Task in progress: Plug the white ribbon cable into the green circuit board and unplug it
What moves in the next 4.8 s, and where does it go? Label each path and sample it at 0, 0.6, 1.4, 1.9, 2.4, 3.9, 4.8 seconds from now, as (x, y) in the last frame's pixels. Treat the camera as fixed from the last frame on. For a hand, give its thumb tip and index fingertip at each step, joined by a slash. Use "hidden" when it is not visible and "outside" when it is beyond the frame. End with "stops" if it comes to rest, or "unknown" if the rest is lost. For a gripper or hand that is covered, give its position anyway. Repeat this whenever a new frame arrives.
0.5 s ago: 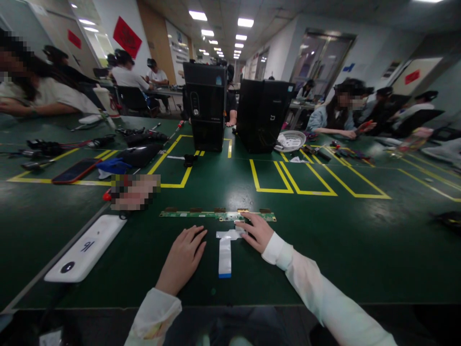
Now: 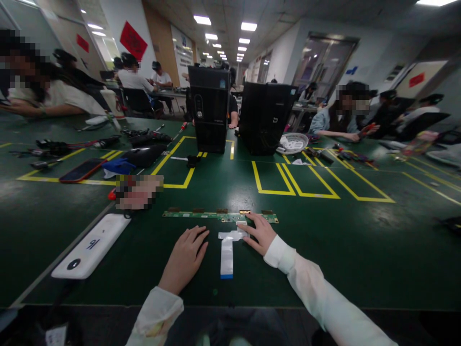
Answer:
white ribbon cable: (228, 247) (231, 247) (314, 255) (326, 242) (336, 231) (337, 210) (246, 231)
long green circuit board: (220, 215) (224, 216) (316, 227) (338, 227) (359, 227) (362, 214) (362, 214)
right hand: (244, 238)/(239, 226) (251, 240)/(244, 226) (338, 259)/(328, 244) unknown

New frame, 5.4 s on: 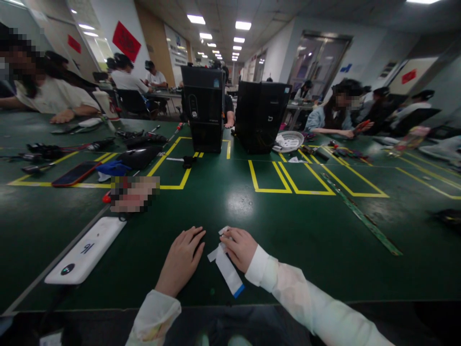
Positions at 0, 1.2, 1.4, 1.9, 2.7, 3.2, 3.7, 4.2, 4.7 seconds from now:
white ribbon cable: (226, 264) (211, 263) stops
long green circuit board: (354, 209) (356, 210) (356, 210) (345, 212) (337, 211) (324, 208) (299, 205) (250, 202) (220, 203)
right hand: (227, 249)/(218, 240) (362, 222)/(372, 225) (360, 223)/(370, 225) (352, 229)/(359, 224) (346, 233)/(362, 232) (350, 225)/(358, 220) (328, 215)/(331, 207) (280, 210)/(283, 202) (250, 212)/(245, 206)

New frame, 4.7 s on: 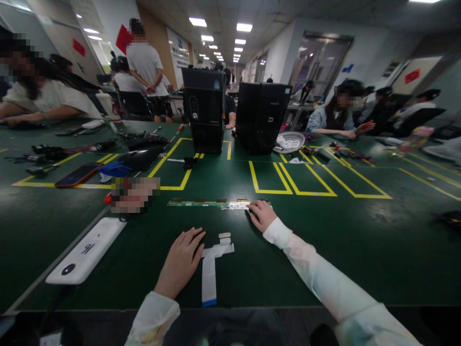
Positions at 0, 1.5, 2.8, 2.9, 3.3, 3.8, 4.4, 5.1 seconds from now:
white ribbon cable: (210, 265) (223, 234) (220, 230) (220, 230) (221, 230) (218, 239) (219, 239) (270, 236)
long green circuit board: (219, 204) (216, 208) (215, 209) (215, 209) (216, 208) (216, 211) (215, 211) (271, 211)
left hand: (203, 245)/(206, 232) (236, 243)/(239, 228) (240, 239)/(240, 225) (240, 239)/(240, 225) (237, 238)/(238, 221) (205, 241)/(205, 228) (198, 245)/(198, 231) (198, 246)/(198, 231)
right hand: (251, 213)/(245, 207) (245, 226)/(238, 215) (246, 228)/(238, 217) (246, 228)/(238, 216) (246, 228)/(238, 216) (246, 226)/(238, 212) (235, 235)/(229, 222) (288, 237)/(281, 224)

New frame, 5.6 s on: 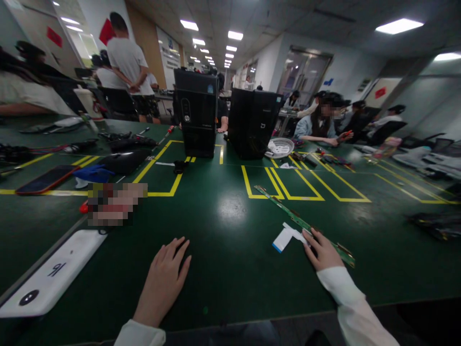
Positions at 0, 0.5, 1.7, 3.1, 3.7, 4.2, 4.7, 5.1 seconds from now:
white ribbon cable: (287, 235) (297, 225) (321, 221) (202, 258) (199, 265) stops
long green circuit board: (301, 222) (322, 227) (349, 224) (349, 224) (349, 224) (348, 224) (338, 222) (334, 227)
right hand: (306, 244)/(303, 232) (310, 239)/(315, 232) (333, 228)/(337, 226) (223, 246)/(213, 239) (250, 221)/(245, 209) (324, 214)/(336, 216) (320, 215)/(329, 215) (329, 228)/(331, 223)

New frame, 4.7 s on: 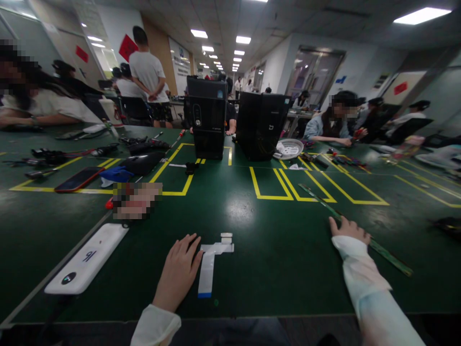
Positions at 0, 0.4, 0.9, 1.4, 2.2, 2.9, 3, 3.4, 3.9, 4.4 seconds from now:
white ribbon cable: (210, 260) (210, 260) (210, 260) (210, 260) (210, 260) (210, 260) (210, 260) (210, 260) (216, 253) (222, 250)
long green circuit board: (350, 224) (345, 228) (345, 229) (321, 220) (230, 218) (224, 218) (223, 219) (218, 222) stops
left hand: (202, 252)/(200, 238) (202, 252)/(200, 237) (202, 252)/(200, 237) (201, 251)/(200, 237) (201, 252)/(200, 238) (201, 252)/(199, 237) (201, 252)/(200, 237) (203, 252)/(203, 237) (229, 258)/(234, 245) (241, 256)/(241, 240)
right hand: (331, 217)/(341, 218) (341, 231)/(344, 226) (357, 242)/(371, 250) (343, 235)/(348, 228) (266, 228)/(262, 217) (252, 227)/(248, 220) (250, 229)/(246, 221) (245, 234)/(240, 223) (246, 236)/(240, 225) (244, 238)/(239, 226)

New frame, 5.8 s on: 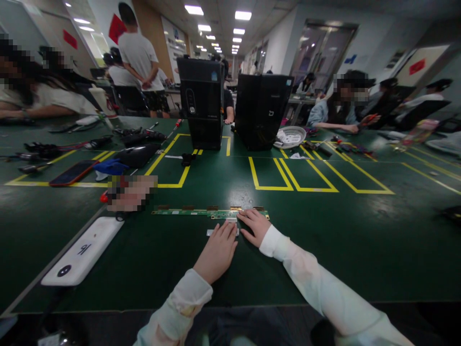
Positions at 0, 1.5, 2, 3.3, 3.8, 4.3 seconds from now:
white ribbon cable: (219, 235) (217, 243) (223, 246) hidden (347, 216) (348, 219)
long green circuit board: (210, 212) (210, 213) (214, 216) hidden (379, 224) (379, 223)
left hand: (235, 242)/(239, 228) (193, 243)/(193, 228) stops
right hand: (241, 230)/(235, 216) (234, 237)/(226, 224) (238, 243)/(231, 227) unknown

